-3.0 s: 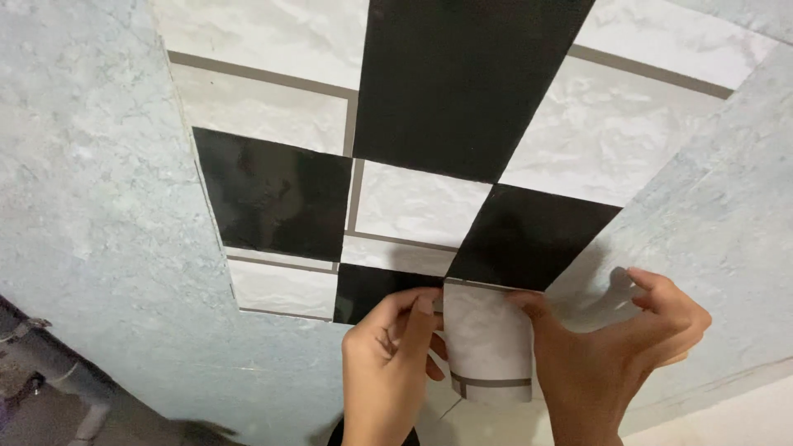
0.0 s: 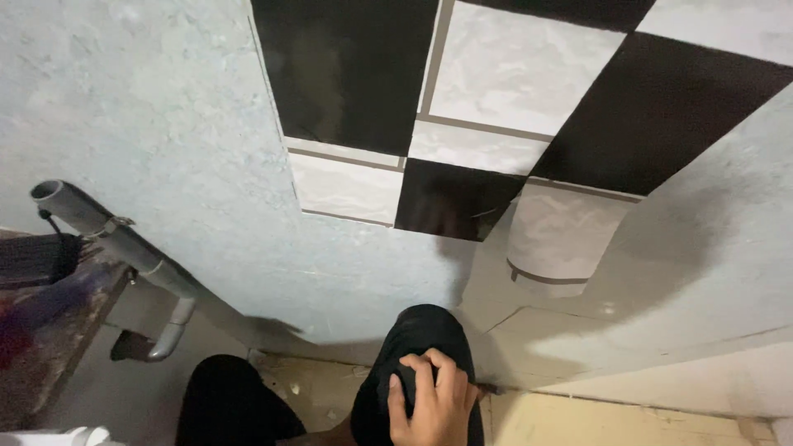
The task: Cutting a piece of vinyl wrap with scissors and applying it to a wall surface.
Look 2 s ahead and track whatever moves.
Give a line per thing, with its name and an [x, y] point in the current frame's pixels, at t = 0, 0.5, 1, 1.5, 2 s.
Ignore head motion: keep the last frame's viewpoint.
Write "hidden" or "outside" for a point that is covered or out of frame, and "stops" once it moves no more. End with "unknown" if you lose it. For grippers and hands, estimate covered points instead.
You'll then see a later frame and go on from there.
flat white squeegee with red edge: hidden hidden [490, 338] [646, 248] [650, 223]

